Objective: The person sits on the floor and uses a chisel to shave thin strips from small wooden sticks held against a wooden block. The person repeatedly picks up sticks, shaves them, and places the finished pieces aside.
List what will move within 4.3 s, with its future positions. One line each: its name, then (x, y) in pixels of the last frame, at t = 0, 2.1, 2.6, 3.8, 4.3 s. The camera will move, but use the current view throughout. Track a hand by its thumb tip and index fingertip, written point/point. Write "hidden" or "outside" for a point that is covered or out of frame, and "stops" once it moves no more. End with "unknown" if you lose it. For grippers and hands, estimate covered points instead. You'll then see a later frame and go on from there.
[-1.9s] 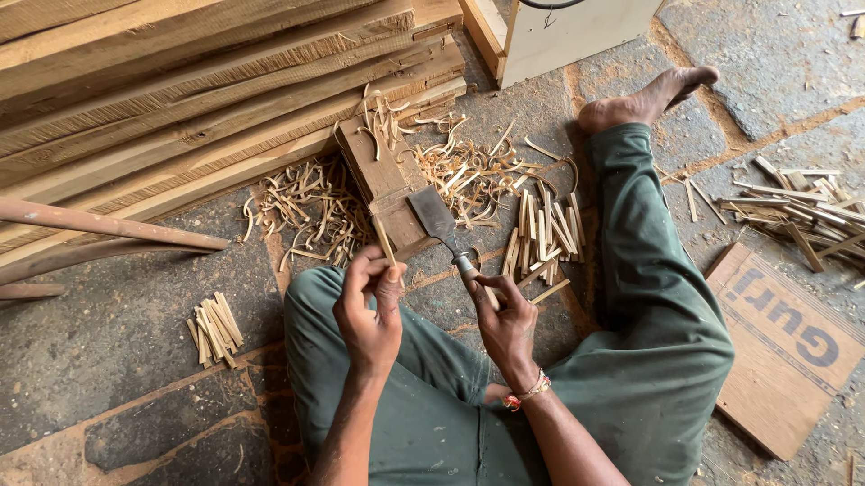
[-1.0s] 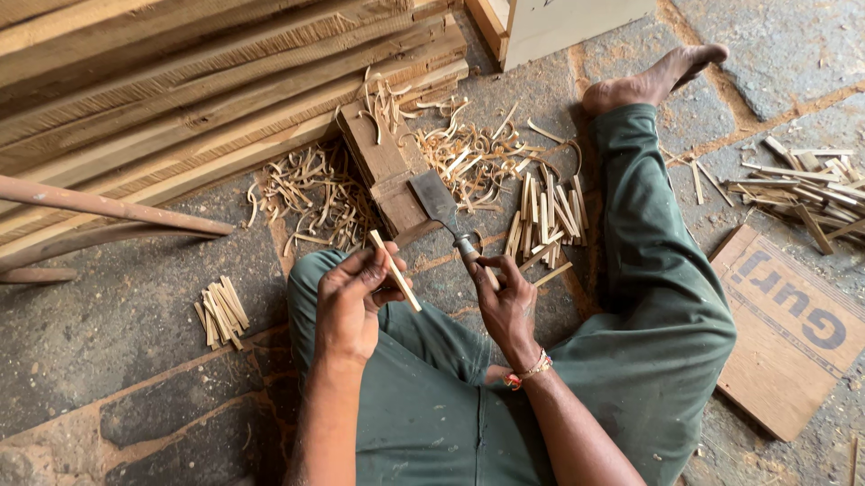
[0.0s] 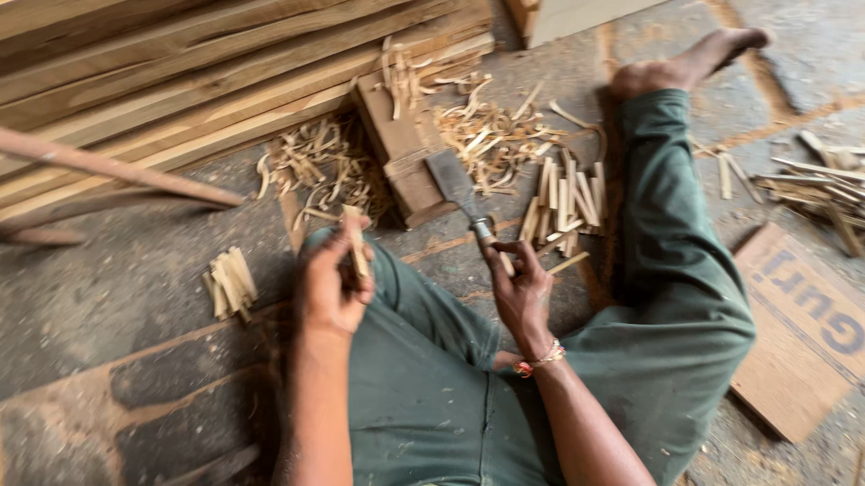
wide chisel with wooden handle: (472, 213) (480, 214) (486, 220) (474, 224) (470, 193)
flat wooden stick: hidden hidden hidden (608, 286) (499, 242)
right hand: (493, 250)/(497, 246) (493, 256)/(500, 252) (491, 265)/(501, 263) (470, 296)/(479, 298) (474, 275)/(500, 266)

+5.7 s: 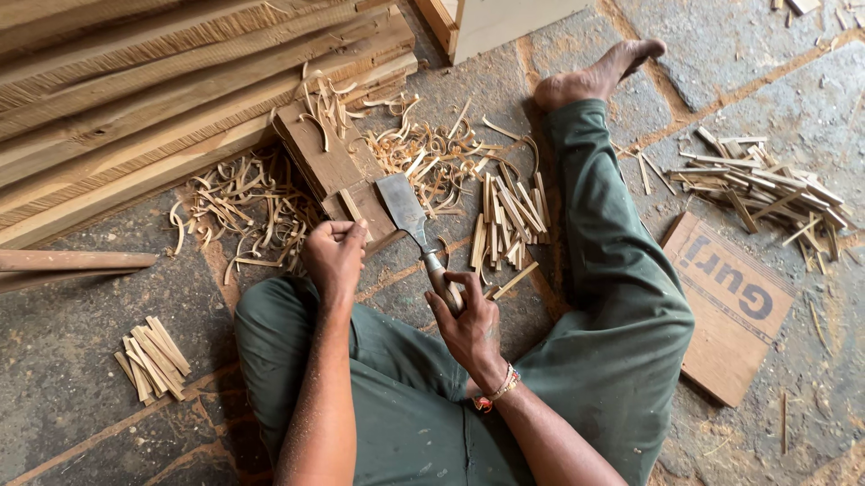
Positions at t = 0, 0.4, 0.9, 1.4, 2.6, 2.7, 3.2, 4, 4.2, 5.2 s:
wide chisel with wooden handle: (423, 244) (423, 242) (413, 278) (397, 291) (382, 234) (404, 225) (403, 285) (371, 231) (390, 241) (393, 237)
left hand: (361, 220)/(357, 228) (347, 217)/(344, 227) (465, 298)/(449, 275) (447, 296)/(417, 300) (416, 238)/(429, 202) (426, 258)/(436, 218) (450, 293)/(429, 290) (410, 215)/(421, 181) (424, 254)/(434, 224) (381, 211)/(377, 202)
right hand: (431, 294)/(448, 278) (434, 288)/(445, 261) (451, 355)/(451, 327) (430, 362)/(432, 337) (411, 284)/(413, 271) (431, 287)/(433, 274) (441, 351)/(442, 328) (399, 286)/(395, 273) (426, 306)/(425, 286) (418, 283)/(420, 267)

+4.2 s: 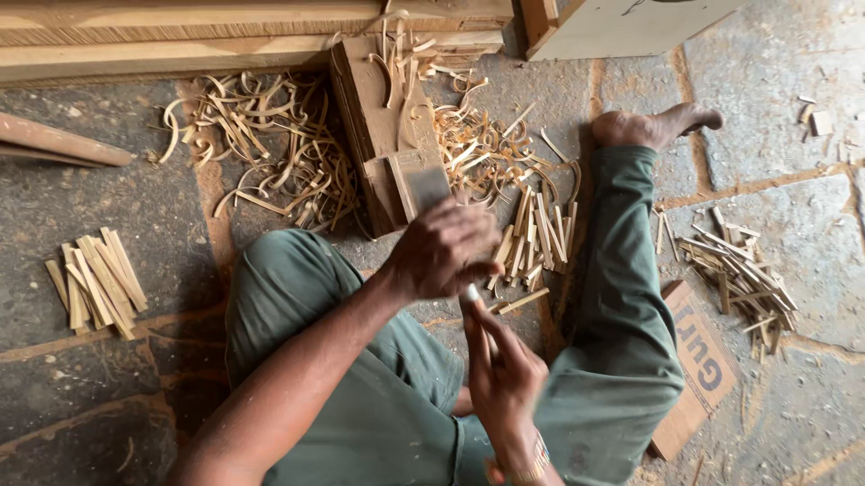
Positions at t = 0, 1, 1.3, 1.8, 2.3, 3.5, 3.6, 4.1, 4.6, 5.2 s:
wide chisel with wooden handle: (453, 243) (452, 237) (470, 268) (478, 266) (493, 215) (469, 252) (466, 252) (478, 261) (456, 292) (449, 296)
flat wooden stick: (401, 186) (401, 183) (401, 181) (353, 203) (363, 182) (404, 189) stops
left hand: (492, 271)/(491, 234) (452, 207)/(446, 193) (420, 198)/(404, 202) (362, 209)/(352, 197) (377, 207)/(361, 190) (412, 192)/(399, 192) (413, 192)/(399, 192) (464, 205)/(453, 210) (516, 305)/(472, 300) (504, 302)/(483, 275)
right hand: (473, 324)/(479, 303) (466, 294)/(470, 277) (484, 326)/(489, 310) (489, 323)/(493, 309) (496, 271)/(495, 257) (481, 307)/(486, 290) (479, 308)/(485, 289) (492, 322)/(499, 300) (489, 369)/(495, 343) (474, 368)/(474, 358)

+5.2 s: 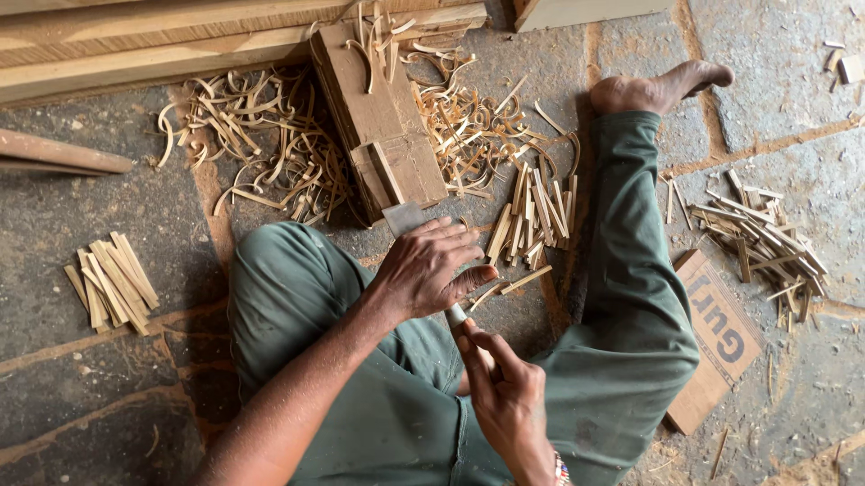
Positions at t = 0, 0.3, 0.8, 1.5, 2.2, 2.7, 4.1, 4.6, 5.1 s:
wide chisel with wooden handle: (437, 274) (428, 253) (419, 217) (448, 261) (433, 266) (417, 213) (465, 253) (467, 249) (443, 273)
left hand: (491, 277)/(474, 252) (475, 246)/(477, 208) (426, 161)/(423, 158) (484, 279)/(477, 242) (485, 287)/(478, 244) (463, 209)/(468, 161) (393, 179)/(385, 180) (414, 173)/(408, 179) (496, 276)/(465, 275)
right hand: (464, 344)/(465, 335) (455, 316)/(452, 308) (434, 267)/(436, 260) (485, 331)/(485, 311) (457, 333)/(457, 328) (435, 265)/(438, 265) (477, 305)/(479, 298) (483, 309)/(487, 293) (469, 347)/(476, 324)

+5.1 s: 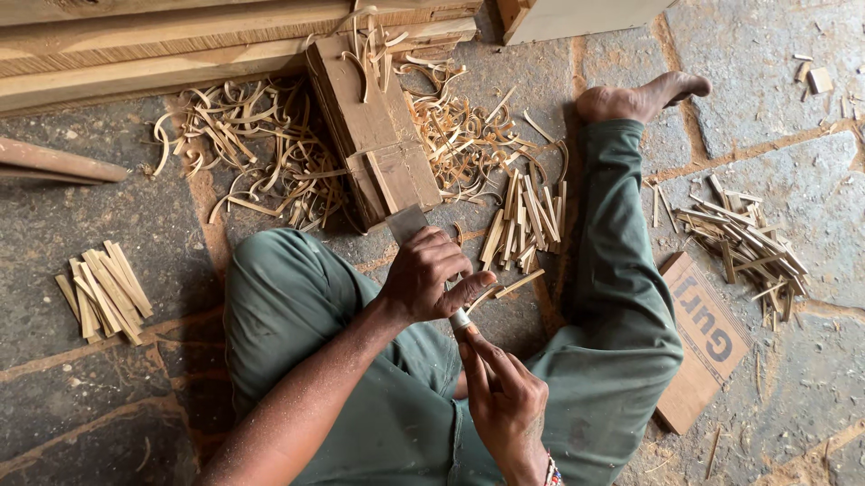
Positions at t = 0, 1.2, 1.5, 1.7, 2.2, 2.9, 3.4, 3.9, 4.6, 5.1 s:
wide chisel with wooden handle: (439, 278) (447, 221) (438, 271) (433, 273) (415, 229) (466, 236) (462, 253) stops
flat wooden stick: (383, 182) (383, 182) (383, 182) (383, 182) (383, 182) (391, 182) (408, 186) (466, 281) (396, 194) (391, 182)
left hand: (491, 280)/(460, 280) (471, 260)/(480, 214) (487, 288)/(469, 268) (478, 284)/(467, 273) (460, 217)/(473, 178) (381, 180)/(369, 183) (408, 200)/(401, 201) (461, 278)/(463, 270) (389, 195)/(392, 216) (393, 183)/(387, 181)
right hand: (467, 352)/(473, 328) (465, 290)/(470, 272) (468, 345)/(473, 325) (461, 348)/(465, 323) (433, 290)/(432, 276) (484, 302)/(487, 285) (475, 306)/(481, 297) stops

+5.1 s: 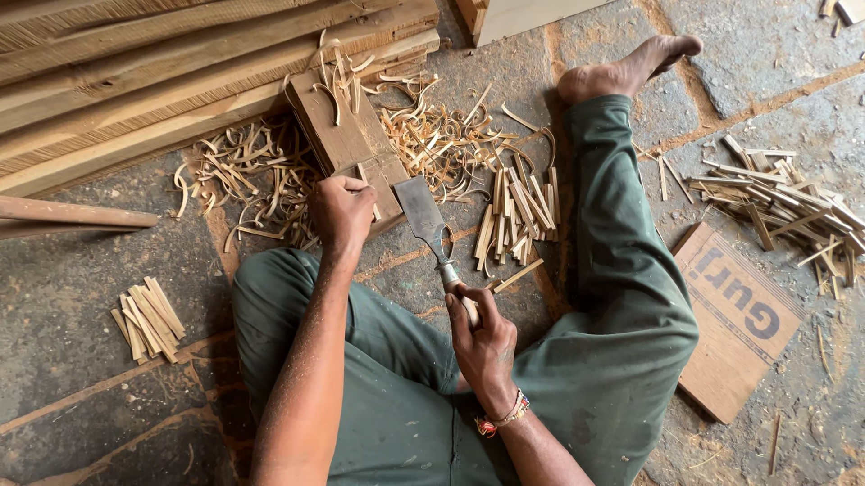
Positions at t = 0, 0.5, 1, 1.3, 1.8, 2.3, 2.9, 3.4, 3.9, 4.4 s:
wide chisel with wooden handle: (439, 250) (438, 249) (436, 250) (424, 258) (403, 279) (402, 278) (396, 275) (380, 224) (410, 266) (394, 271)
left hand: (370, 192)/(365, 192) (368, 188)/(362, 190) (372, 238)/(357, 230) (445, 270)/(439, 249) (448, 279)/(427, 285) (450, 274)/(425, 286) (434, 281)/(441, 255) (419, 219)/(423, 188) (456, 286)/(449, 259) (443, 280)/(445, 249)
right hand: (453, 299)/(458, 293) (449, 299)/(458, 289) (449, 299)/(460, 287) (453, 322)/(457, 299) (439, 340)/(441, 319) (439, 339)/(443, 317) (422, 336)/(426, 329) (403, 270)/(408, 270) (444, 330)/(447, 308) (420, 331)/(421, 322)

